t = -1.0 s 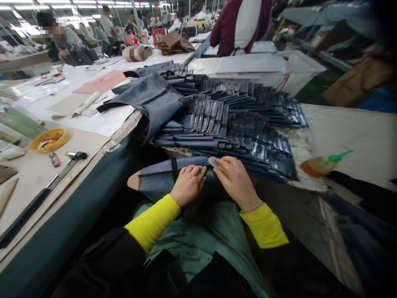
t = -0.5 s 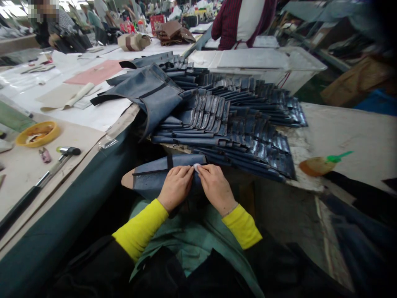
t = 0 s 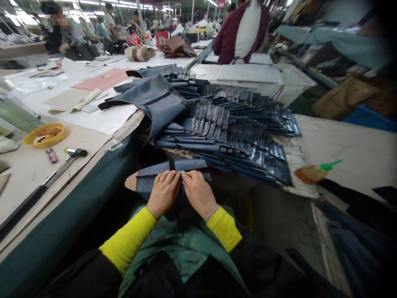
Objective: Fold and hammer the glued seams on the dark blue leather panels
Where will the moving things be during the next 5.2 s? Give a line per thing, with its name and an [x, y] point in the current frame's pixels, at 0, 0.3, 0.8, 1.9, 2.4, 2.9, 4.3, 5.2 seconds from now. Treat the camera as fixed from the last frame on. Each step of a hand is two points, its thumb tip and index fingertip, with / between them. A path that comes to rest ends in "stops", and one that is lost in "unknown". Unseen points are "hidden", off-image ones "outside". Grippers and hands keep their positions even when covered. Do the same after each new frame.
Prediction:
dark blue leather panel: [170, 178] [174, 184] [174, 184] [174, 182] [173, 179] [176, 183] [174, 187] [169, 183]
small gray scraper: [183, 174] [182, 175] [179, 176] [178, 177] [176, 170] [181, 172] [177, 180] [145, 178]
left hand: [180, 184]/[182, 173] [173, 187]/[176, 174] [169, 187]/[172, 176] [169, 185]/[176, 178] [172, 184]/[177, 178] [172, 185]/[178, 176] [164, 189]/[169, 178] [140, 188]/[145, 179]
right hand: [186, 181]/[182, 174] [185, 180]/[181, 174] [183, 179]/[178, 175] [182, 179]/[177, 176] [180, 174]/[175, 171] [185, 176]/[180, 171] [181, 183]/[176, 177] [148, 181]/[145, 179]

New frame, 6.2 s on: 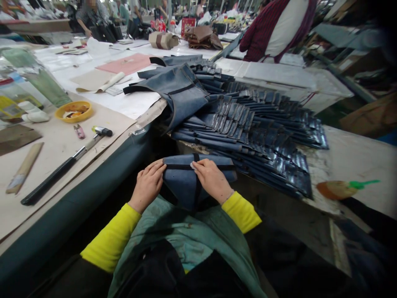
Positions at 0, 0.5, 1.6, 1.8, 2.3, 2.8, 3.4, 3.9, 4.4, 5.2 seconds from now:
black-handled hammer: [71, 161] [74, 158] [140, 189] [145, 196] [152, 184] [174, 192] [175, 189] [197, 185] [209, 178] [170, 184]
small gray scraper: [194, 165] [214, 166] [225, 175] [225, 177] [228, 176] stops
left hand: [163, 176]/[167, 165] [87, 165]/[84, 155] [137, 200]/[139, 202] [144, 203]/[143, 206] [152, 197]/[154, 193] [175, 197]/[171, 201] [175, 194]/[173, 197] [196, 191]/[190, 195] [208, 182]/[200, 187] [169, 194]/[165, 196]
right hand: [197, 171]/[192, 164] [217, 170]/[214, 164] [227, 183]/[224, 175] [228, 183]/[225, 175] [230, 185]/[227, 175] stops

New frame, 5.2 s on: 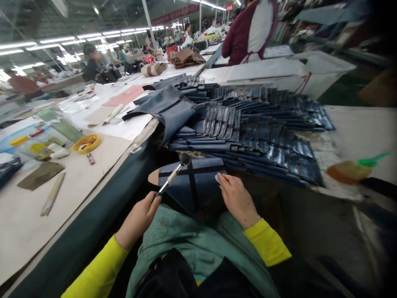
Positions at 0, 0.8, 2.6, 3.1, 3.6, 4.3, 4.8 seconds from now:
dark blue leather panel: [191, 180] [191, 181] hidden outside hidden hidden hidden
dark blue leather panel: [166, 109] [166, 109] [166, 109] [166, 109] [166, 109] [166, 108] [166, 128]
black-handled hammer: [161, 191] [92, 174] stops
small gray scraper: [218, 178] [216, 173] hidden hidden [276, 182] [201, 168] [201, 168]
left hand: [161, 200]/[160, 203] [97, 176]/[95, 172] [152, 154]/[153, 139] [180, 167]/[182, 163] [181, 167]/[183, 163] [169, 131]/[169, 135] [133, 137]/[132, 136]
right hand: [222, 187]/[218, 176] [220, 177]/[215, 170] unknown

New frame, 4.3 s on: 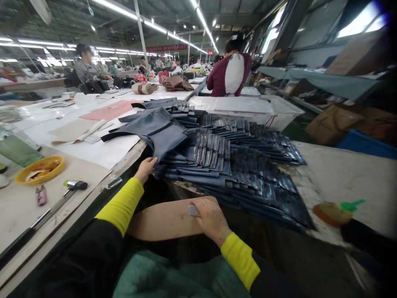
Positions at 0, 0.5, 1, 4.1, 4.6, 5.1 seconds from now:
dark blue leather panel: [155, 132] [153, 154] [168, 145] hidden [45, 248] [121, 294]
small gray scraper: [194, 210] [194, 210] [192, 211] hidden hidden [195, 172]
left hand: [157, 158]/[156, 162] [110, 163]/[109, 163] [164, 171]/[168, 157] unknown
right hand: [196, 212]/[190, 206] [196, 212]/[191, 207] [197, 212]/[190, 206] [157, 223]/[142, 240] unknown

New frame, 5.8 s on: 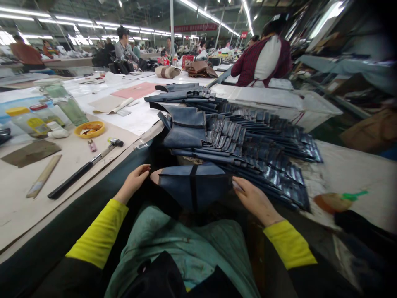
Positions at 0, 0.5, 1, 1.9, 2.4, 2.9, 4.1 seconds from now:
dark blue leather panel: [192, 184] [207, 181] [201, 186] [192, 180] [192, 180] [193, 179] [188, 179]
small gray scraper: [236, 185] [240, 172] [231, 176] [232, 198] [232, 198] [232, 181] [207, 176]
right hand: [235, 186]/[229, 177] [239, 173]/[232, 168] [229, 177]/[223, 170] [231, 200]/[229, 185] [232, 200]/[230, 185] [235, 187]/[231, 177] [209, 183]/[204, 175]

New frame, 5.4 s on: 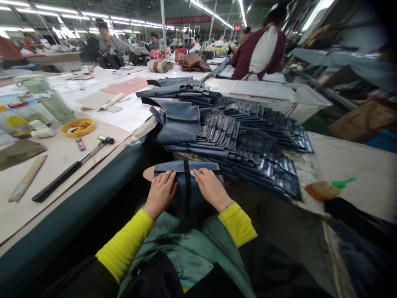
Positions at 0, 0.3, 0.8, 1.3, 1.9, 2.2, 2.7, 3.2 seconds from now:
left hand: [176, 184]/[176, 173] [175, 182]/[175, 175] [174, 177]/[174, 175] [172, 177]/[172, 174] [174, 175]/[177, 171] [178, 177]/[180, 174] stops

